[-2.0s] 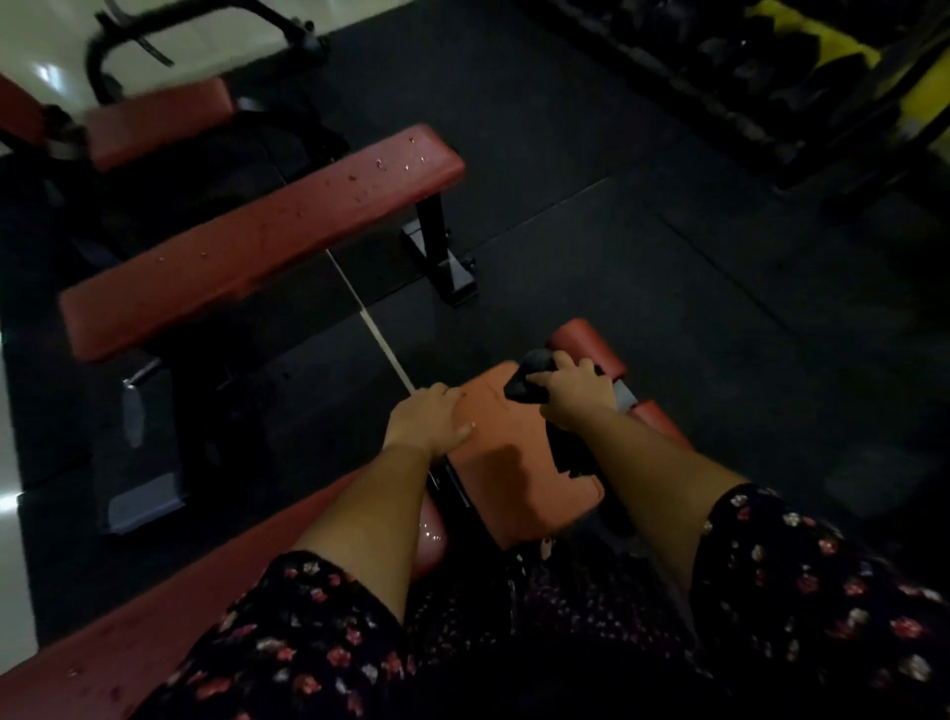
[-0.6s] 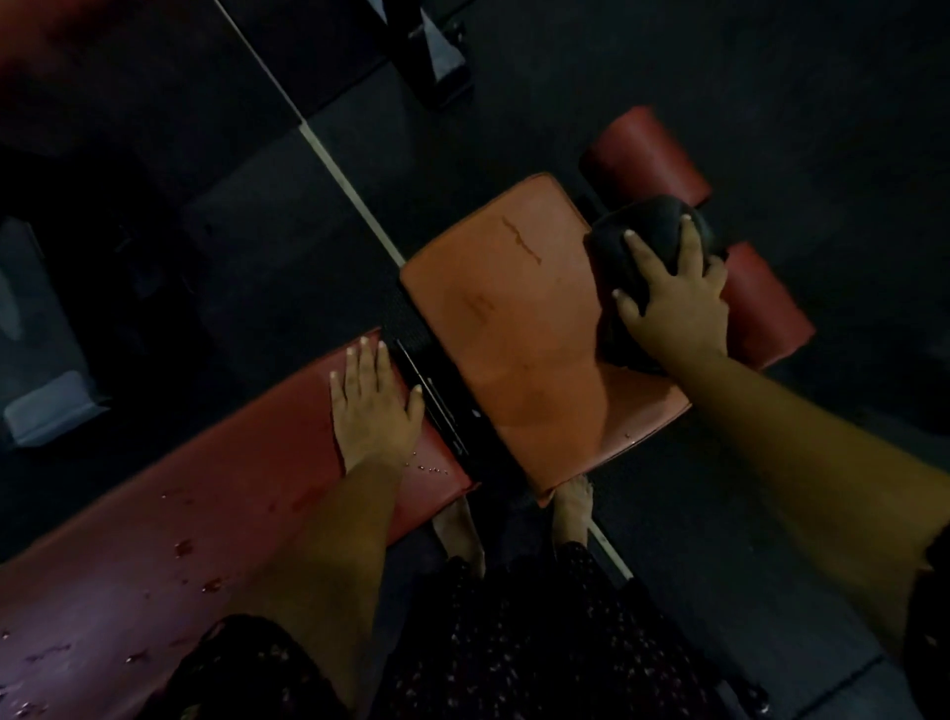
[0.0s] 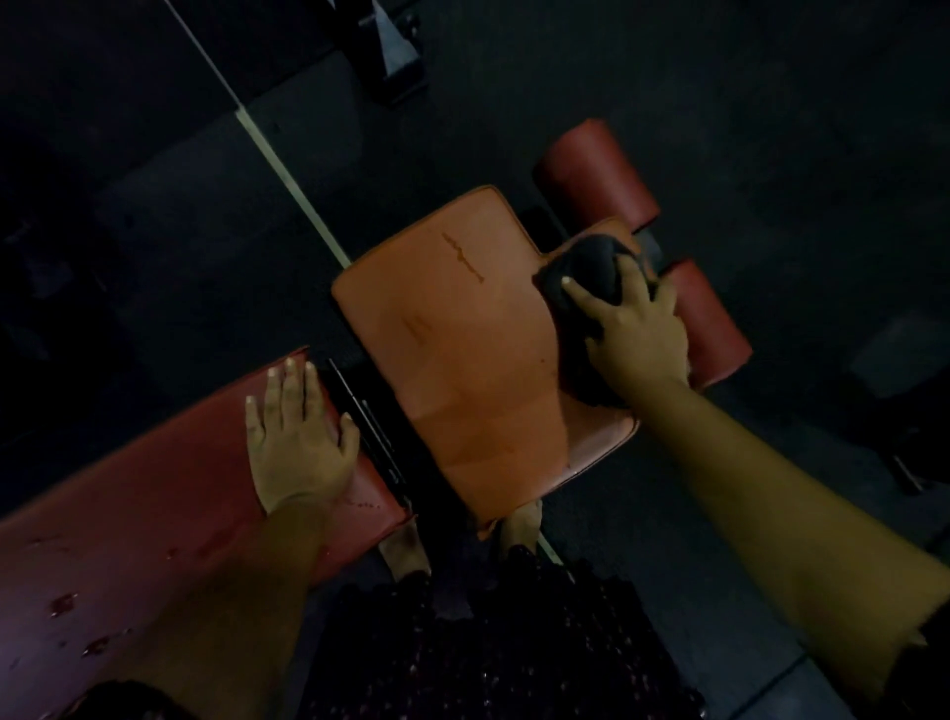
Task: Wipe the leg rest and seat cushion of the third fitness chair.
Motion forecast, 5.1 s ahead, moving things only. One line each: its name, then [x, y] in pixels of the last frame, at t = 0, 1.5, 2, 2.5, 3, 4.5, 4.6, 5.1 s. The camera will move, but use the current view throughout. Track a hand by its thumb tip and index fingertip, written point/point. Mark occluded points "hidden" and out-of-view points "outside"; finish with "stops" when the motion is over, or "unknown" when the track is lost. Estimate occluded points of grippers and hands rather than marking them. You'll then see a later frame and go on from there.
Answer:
dark grey cleaning cloth: [591, 304] [639, 261] [609, 266] [434, 288] [448, 306] [483, 381] [456, 419] [567, 397]
right hand: [593, 329]/[571, 278] [609, 266]/[621, 211] [584, 240]/[626, 188] [389, 272]/[437, 227] [426, 291]/[383, 245] [472, 398]/[477, 329] [434, 463]/[424, 394] [578, 385]/[587, 324]

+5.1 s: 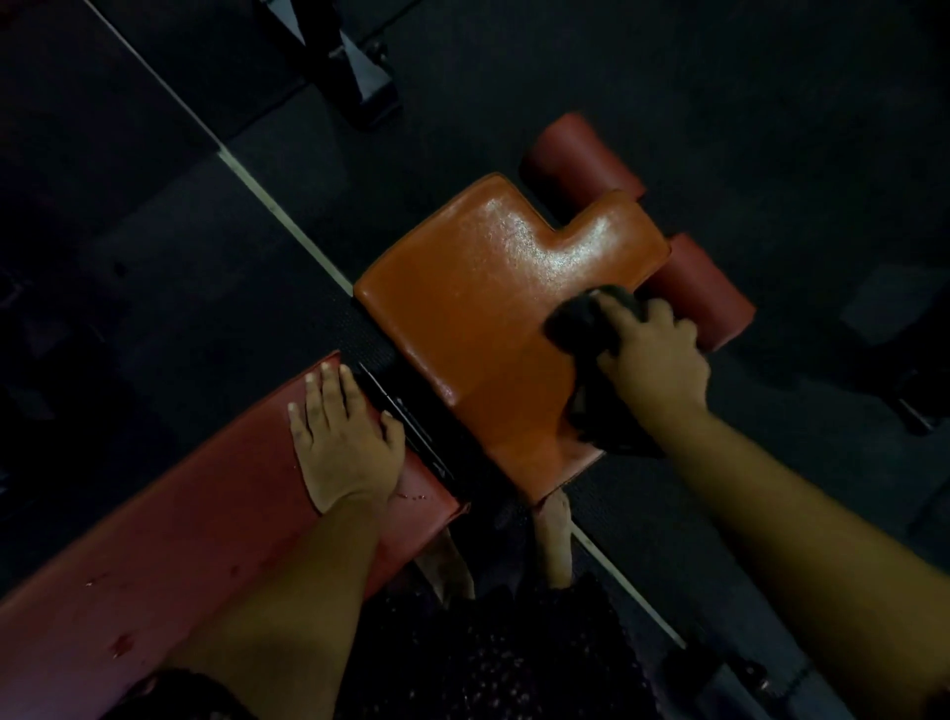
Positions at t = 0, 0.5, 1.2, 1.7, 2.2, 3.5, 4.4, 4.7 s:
dark grey cleaning cloth: [601, 361] [500, 480] [618, 422] [510, 565] [697, 356] [639, 449] [553, 522] [523, 565]
right hand: [611, 348]/[611, 287] [494, 513]/[482, 439] [640, 397]/[661, 354] [497, 559]/[495, 495] [694, 329]/[707, 285] [658, 417]/[678, 390] [587, 485]/[582, 472] [543, 519]/[542, 500]

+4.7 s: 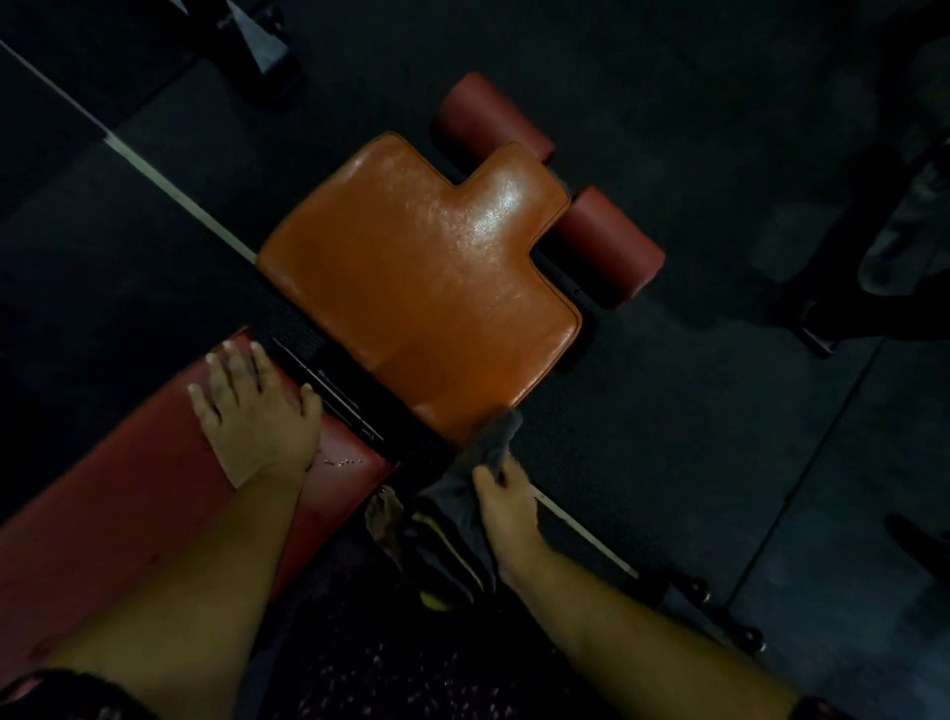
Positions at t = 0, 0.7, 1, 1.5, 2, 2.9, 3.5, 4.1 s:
dark grey cleaning cloth: [457, 512] [423, 484] [493, 456] [471, 420] [410, 337] [276, 196] [314, 190] [390, 162]
right hand: [471, 466]/[473, 451] [441, 532]/[426, 477] [448, 482]/[446, 455] [416, 447]/[412, 420] [364, 386]/[352, 365] [279, 262]/[228, 254] [298, 212]/[265, 214] [362, 149]/[340, 140]

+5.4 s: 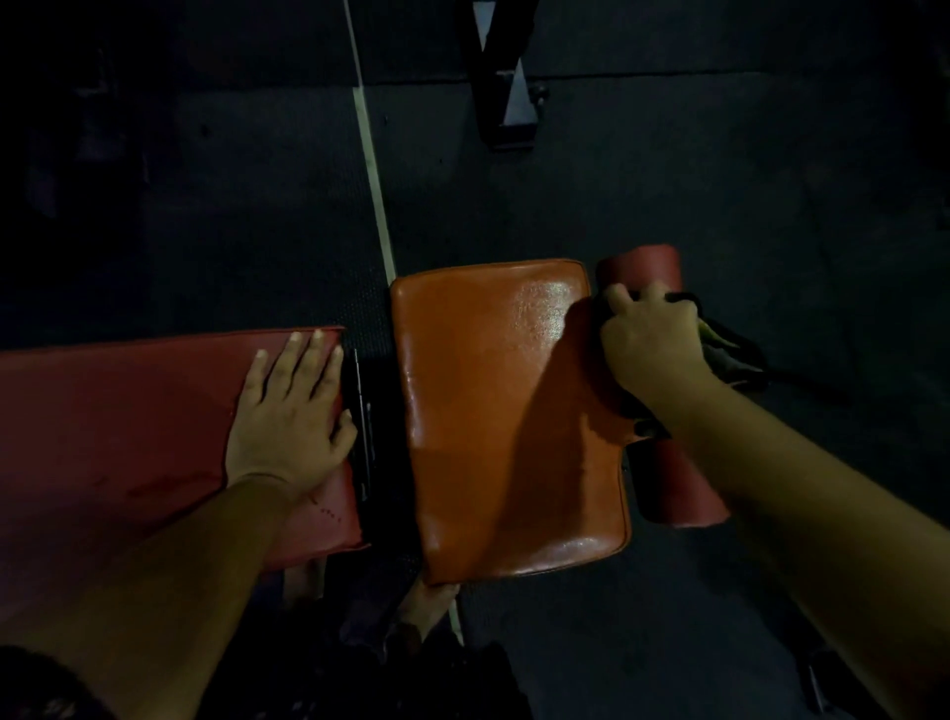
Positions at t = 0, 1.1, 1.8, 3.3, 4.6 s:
dark grey cleaning cloth: [653, 353] [694, 410] [624, 519] [302, 526] [196, 459]
left hand: [345, 410]/[324, 352] [347, 410]/[321, 352] [344, 409]/[319, 347] [83, 503]/[66, 436] outside/[8, 455]
right hand: [616, 342]/[613, 326] [691, 382]/[694, 354] [627, 482]/[627, 445] [298, 561]/[293, 482] [204, 449]/[182, 387]

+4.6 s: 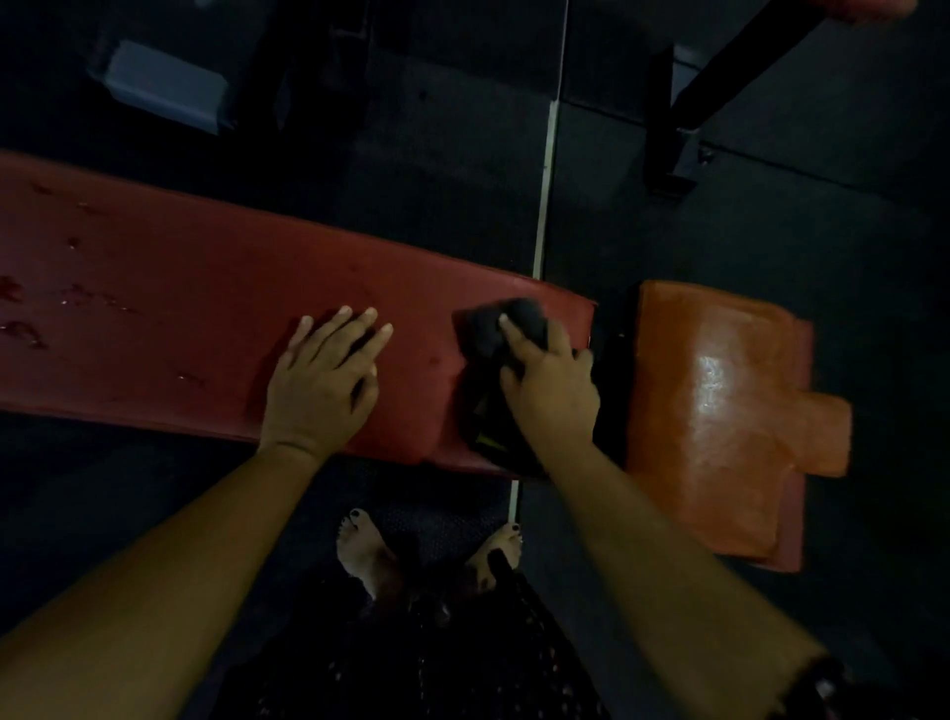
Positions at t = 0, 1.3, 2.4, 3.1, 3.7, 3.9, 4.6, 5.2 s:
dark grey cleaning cloth: [499, 371] [463, 294] [403, 276] [322, 301] [267, 432] [192, 362] [182, 397] [130, 257]
left hand: [365, 359]/[376, 320] [283, 339]/[281, 287] [194, 351]/[149, 313] [158, 365]/[113, 319] [22, 305]/outside outside outside outside
right hand: [509, 365]/[508, 312] [451, 281]/[444, 233] [382, 266]/[353, 222] [317, 288]/[277, 252] [241, 480]/[204, 449] [191, 355]/[141, 323] [171, 442]/[130, 407] [123, 264]/[88, 243]

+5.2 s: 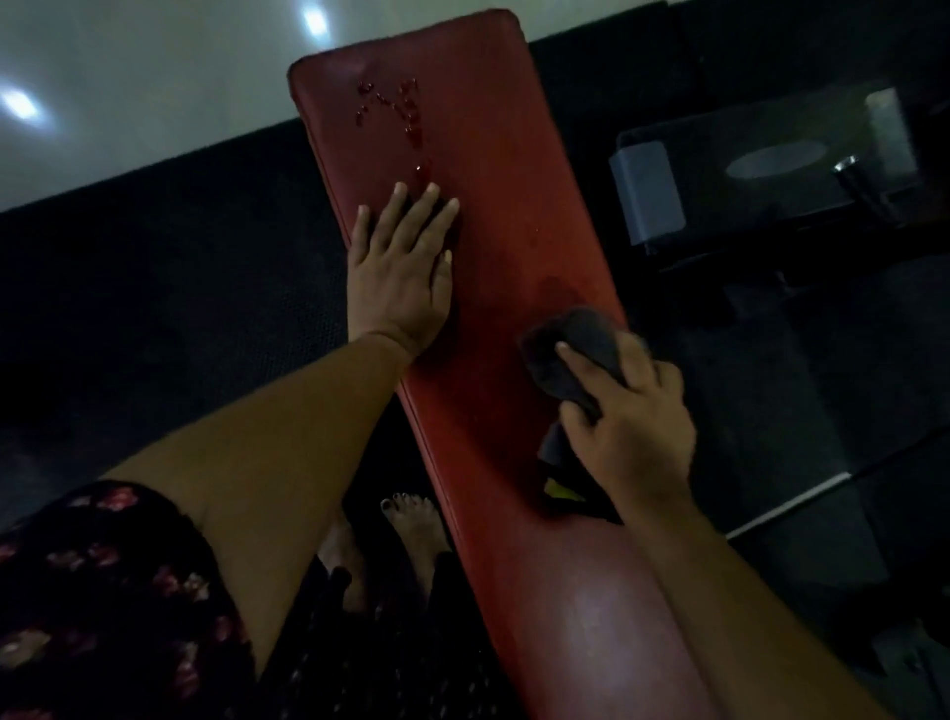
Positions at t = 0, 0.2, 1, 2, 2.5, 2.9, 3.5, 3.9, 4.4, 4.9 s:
dark grey cleaning cloth: [579, 393] [626, 361] [568, 332] [553, 285] [557, 238] [414, 259] [573, 199] [410, 190] [510, 152] [418, 118]
left hand: [442, 249]/[442, 197] [441, 246]/[446, 197] [440, 245]/[449, 194] [426, 193]/[436, 147] [412, 231]/[383, 174] [432, 320]/[350, 306] [469, 320]/[408, 268] stops
right hand: [572, 396]/[566, 348] [628, 344]/[640, 301] [551, 336]/[554, 292] [545, 291]/[539, 245] [557, 228]/[548, 180] [382, 271]/[340, 258] [559, 183]/[537, 139] [367, 196]/[326, 160] [493, 148]/[464, 104] [374, 106]/[369, 59]

